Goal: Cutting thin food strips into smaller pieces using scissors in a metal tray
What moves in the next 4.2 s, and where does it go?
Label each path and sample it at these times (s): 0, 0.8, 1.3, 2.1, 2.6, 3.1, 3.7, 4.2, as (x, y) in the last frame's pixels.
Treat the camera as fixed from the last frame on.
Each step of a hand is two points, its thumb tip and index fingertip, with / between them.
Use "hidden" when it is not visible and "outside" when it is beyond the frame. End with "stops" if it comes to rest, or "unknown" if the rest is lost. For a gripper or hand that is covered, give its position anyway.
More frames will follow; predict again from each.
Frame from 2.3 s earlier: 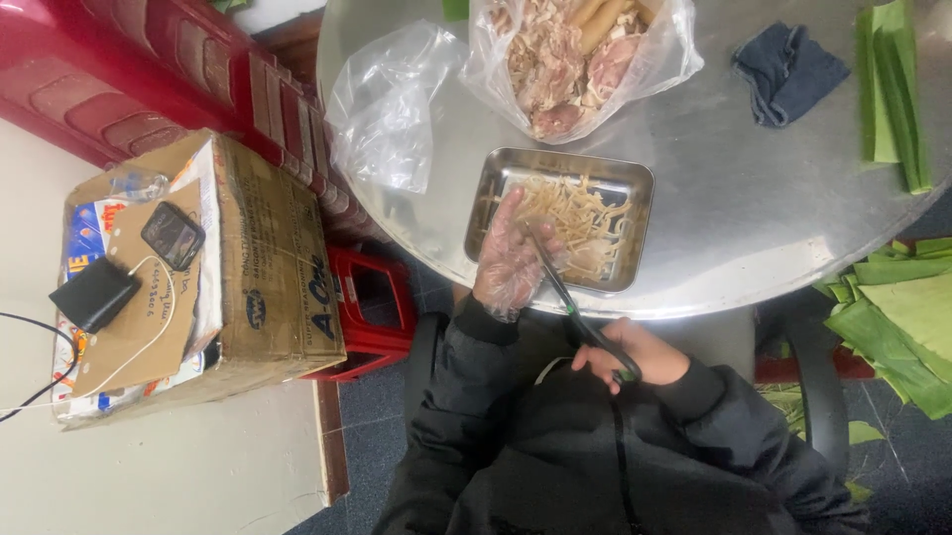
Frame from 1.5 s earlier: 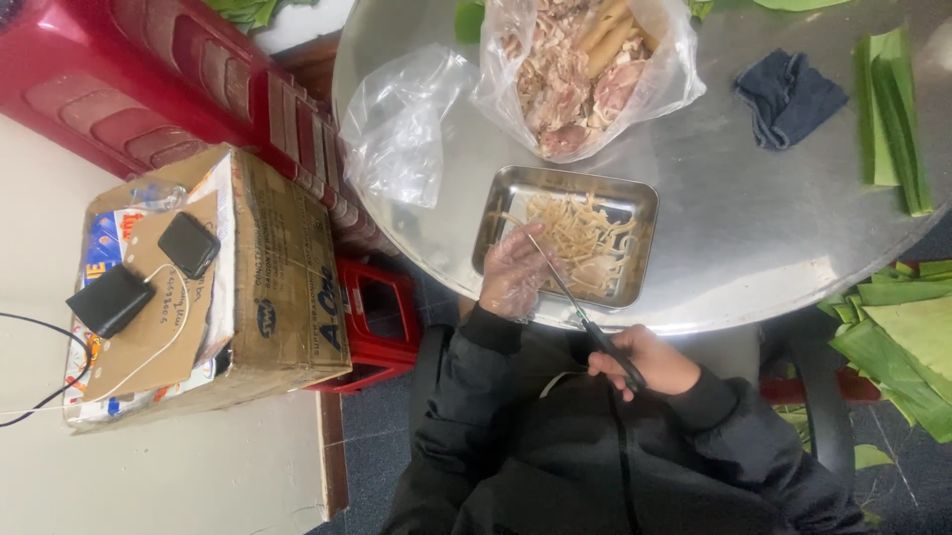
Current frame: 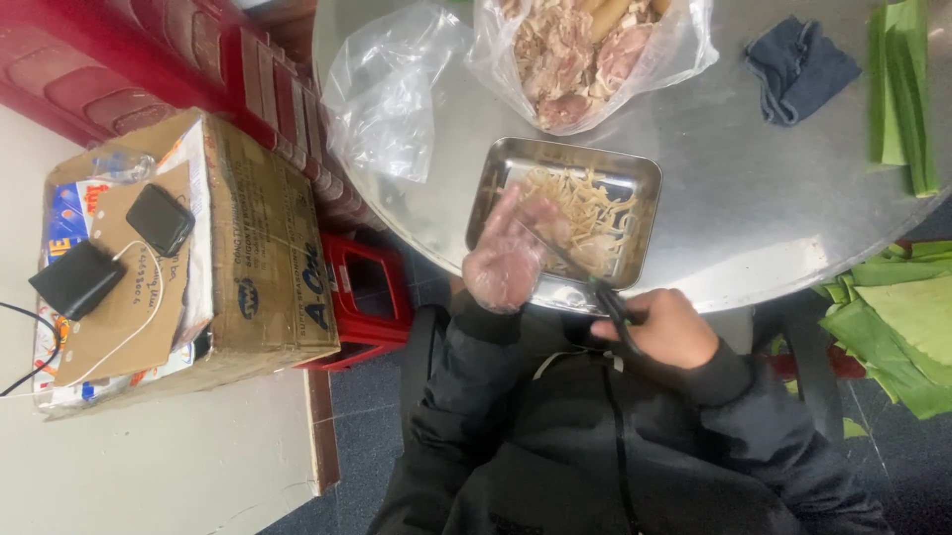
black-handled scissors: (598, 288) (589, 308) (579, 301) (582, 301) (593, 289) (588, 285) (610, 266) (637, 269)
left hand: (511, 253)/(516, 185) (548, 254)/(543, 226) (550, 257)/(540, 222) (538, 240)/(535, 220) (541, 216)/(538, 200) (546, 217)/(538, 199) (534, 192)/(529, 179) (498, 192)/(510, 189)
right hand: (592, 330)/(621, 340) (609, 351)/(603, 364) (597, 346)/(589, 355) (587, 349)/(603, 364) (591, 330)/(601, 350) (587, 331)/(596, 351) (608, 315)/(609, 338) (629, 315)/(629, 332)

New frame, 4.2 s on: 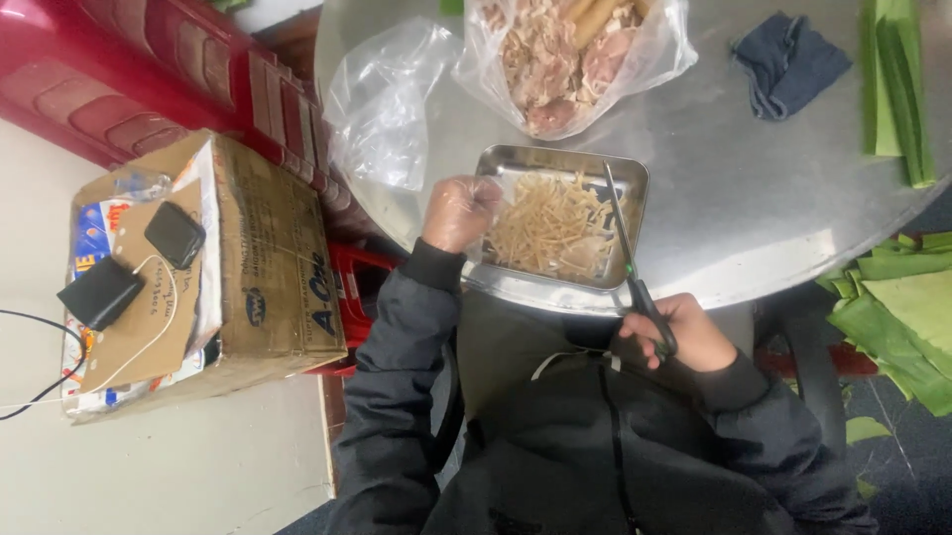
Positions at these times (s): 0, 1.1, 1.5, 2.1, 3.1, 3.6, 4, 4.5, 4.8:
black-handled scissors: (631, 272) (632, 269) (609, 259) (592, 251) (588, 257) (586, 262) (581, 267) (572, 277) (571, 277)
flat pale piece of pork skin: (586, 253) (549, 204) (524, 196) (513, 220) (531, 211) (532, 209) (528, 207) stops
left hand: (492, 199)/(503, 196) (553, 206)/(548, 204) (547, 188)/(535, 171) (532, 206)/(539, 211) (536, 209)/(543, 203) (536, 206)/(544, 200) (540, 199)/(546, 200) (537, 209)/(542, 213) (531, 212)/(532, 210)
right hand: (623, 317)/(625, 335) (618, 325)/(623, 337) (589, 304)/(621, 319) (573, 310)/(618, 306) (571, 304)/(600, 311) (573, 307)/(606, 330) (567, 311)/(588, 333) (562, 323)/(580, 345) (560, 321)/(587, 343)

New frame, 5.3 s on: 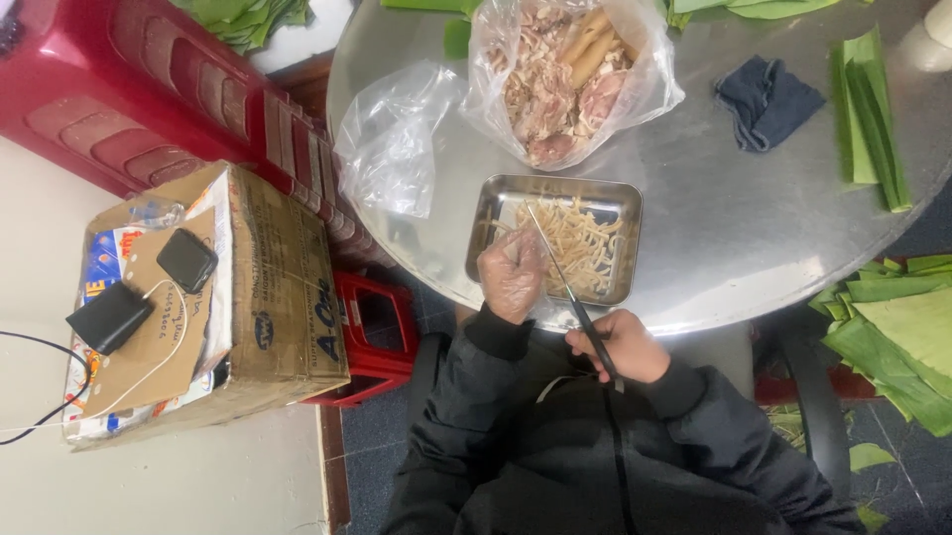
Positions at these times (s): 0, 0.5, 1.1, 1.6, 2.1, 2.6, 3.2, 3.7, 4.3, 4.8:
left hand: (535, 242)/(540, 240) (510, 231)/(520, 257) (519, 228)/(516, 255) (543, 232)/(542, 252) (529, 236)/(527, 243) (530, 236)/(527, 241) (537, 235)/(535, 235) (533, 230)/(535, 233) (540, 237)/(539, 240) (542, 248)/(541, 244)

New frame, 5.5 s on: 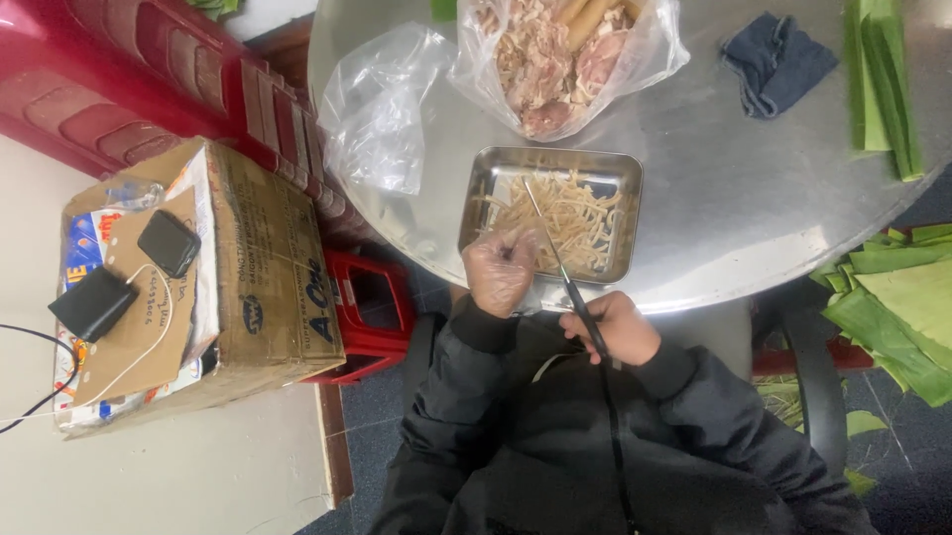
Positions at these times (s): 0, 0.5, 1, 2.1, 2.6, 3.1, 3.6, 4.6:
left hand: (535, 232)/(532, 231) (539, 234)/(537, 255) (543, 226)/(543, 249) (510, 224)/(523, 246) (529, 224)/(529, 216) (511, 228)/(525, 237) (507, 219)/(514, 236) (525, 221)/(525, 229)

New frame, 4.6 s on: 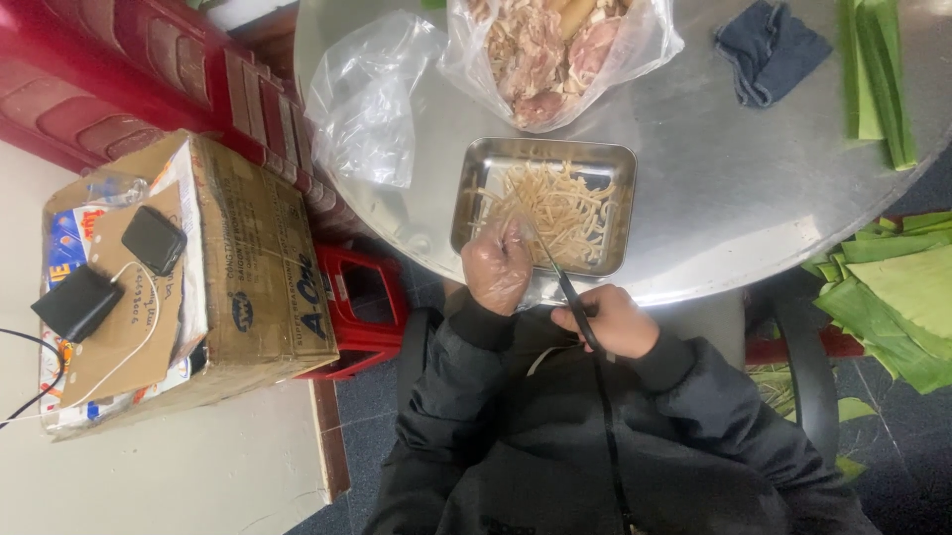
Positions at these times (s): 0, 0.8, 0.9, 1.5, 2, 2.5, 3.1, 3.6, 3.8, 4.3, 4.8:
left hand: (517, 212)/(518, 220) (504, 214)/(510, 229) (503, 213)/(508, 231) (513, 211)/(517, 227) (502, 215)/(507, 226) (514, 210)/(519, 227) (506, 213)/(511, 227) (519, 209)/(523, 229) (508, 211)/(514, 230) (528, 214)/(533, 237) (513, 214)/(516, 237)

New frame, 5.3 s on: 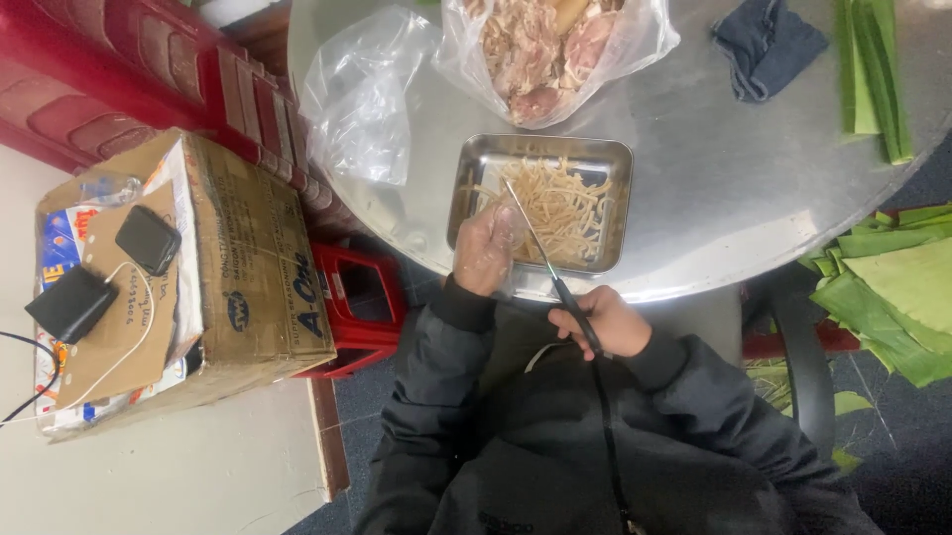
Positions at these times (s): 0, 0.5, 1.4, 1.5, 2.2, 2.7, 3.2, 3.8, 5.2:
left hand: (509, 209)/(515, 234) (512, 203)/(518, 227) (512, 214)/(517, 226) (502, 206)/(503, 214) (505, 217)/(499, 203) (518, 227)/(515, 215) (506, 223)/(503, 212) (511, 219)/(509, 207) (514, 214)/(506, 200)

